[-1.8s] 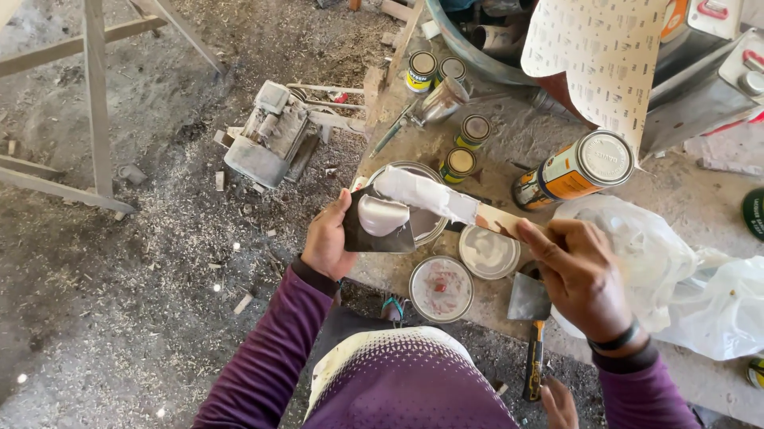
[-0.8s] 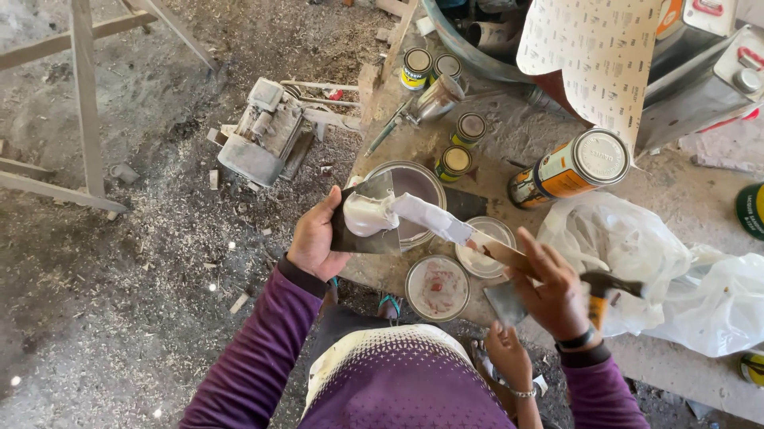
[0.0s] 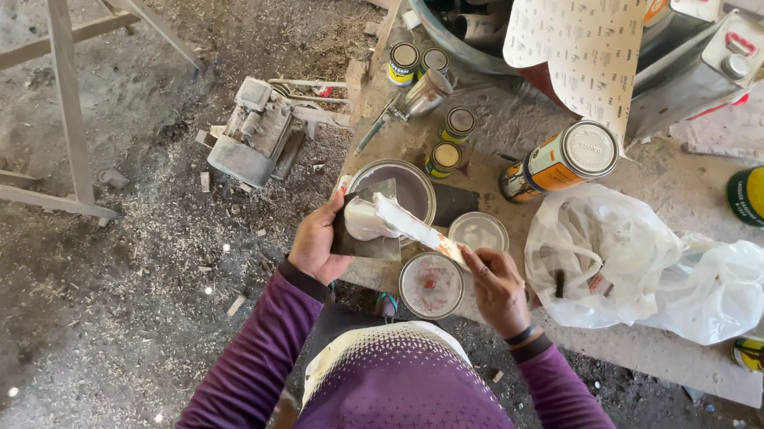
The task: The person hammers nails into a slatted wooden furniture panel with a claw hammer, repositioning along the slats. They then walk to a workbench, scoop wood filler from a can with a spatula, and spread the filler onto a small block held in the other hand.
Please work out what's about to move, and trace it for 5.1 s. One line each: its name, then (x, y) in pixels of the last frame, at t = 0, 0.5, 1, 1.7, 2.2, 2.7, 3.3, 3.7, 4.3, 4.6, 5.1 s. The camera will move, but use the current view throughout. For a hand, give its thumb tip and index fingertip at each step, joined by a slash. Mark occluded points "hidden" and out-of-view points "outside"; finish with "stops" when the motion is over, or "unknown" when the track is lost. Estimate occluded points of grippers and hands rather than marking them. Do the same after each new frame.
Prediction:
wooden stirring stick: (446, 247) (484, 217) (481, 198) stops
flat metal scraper blade: (368, 223) (350, 212) (360, 212) (386, 203) (378, 200) (464, 226) (452, 245) (399, 239) (403, 250) (401, 253) (407, 301)
flat metal scraper blade: (514, 294) (514, 294) (514, 294) (506, 302) (518, 316) (445, 262) (472, 271) (523, 240) (454, 255) (476, 246) (471, 272)
left hand: (338, 190)/(368, 186) (309, 182)/(338, 189) (320, 185)/(344, 192) (349, 172)/(361, 195) (343, 178)/(345, 193) (435, 284)/(449, 231) (435, 312)/(448, 256) (375, 237)/(389, 225) (377, 219)/(414, 222) (370, 216)/(405, 217) (402, 245)/(428, 259)
right hand: (476, 267)/(463, 248) (509, 226)/(489, 210) (529, 250)/(536, 241) (498, 307)/(529, 282) (514, 313)/(519, 296) (459, 253)/(441, 223) (481, 252)/(451, 227) (523, 244)/(523, 210) (445, 281)/(439, 270) (482, 267)/(478, 251) (483, 254)/(477, 235)

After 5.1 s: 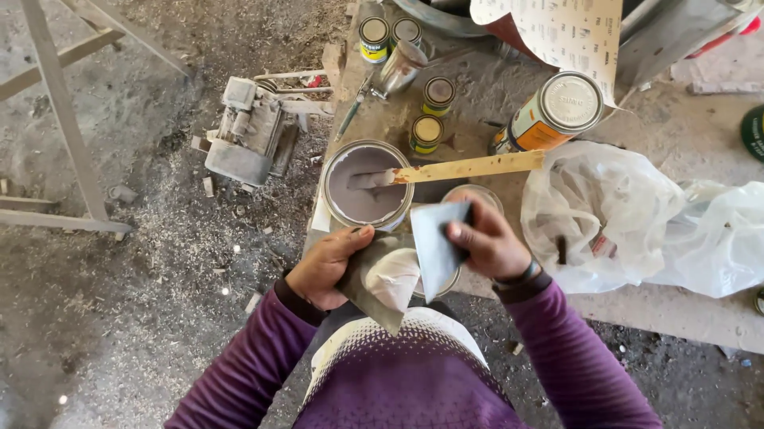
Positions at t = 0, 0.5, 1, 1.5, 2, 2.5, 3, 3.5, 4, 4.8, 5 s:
flat metal scraper blade: (380, 280) (338, 261) (312, 312) (266, 350) (252, 399) outside outside outside (222, 428) outside outside
flat metal scraper blade: (439, 244) (468, 269) (439, 271) (429, 274) (345, 364) outside outside (312, 361) (436, 276) (423, 265) (391, 300)
left hand: (369, 224)/(399, 236) (298, 248)/(334, 234) (267, 302)/(311, 286) (219, 344)/(267, 322) (202, 398)/(245, 379) outside outside/(195, 427) outside outside/(206, 401) outside/(207, 404) outside/(212, 412)
right hand: (456, 225)/(449, 207) (472, 282)/(459, 265) (441, 287)/(433, 271) (436, 280)/(425, 270) (363, 366)/(342, 354) outside outside (335, 376)/(308, 369) (440, 282)/(437, 268) (423, 275)/(423, 265) (393, 299)/(380, 288)

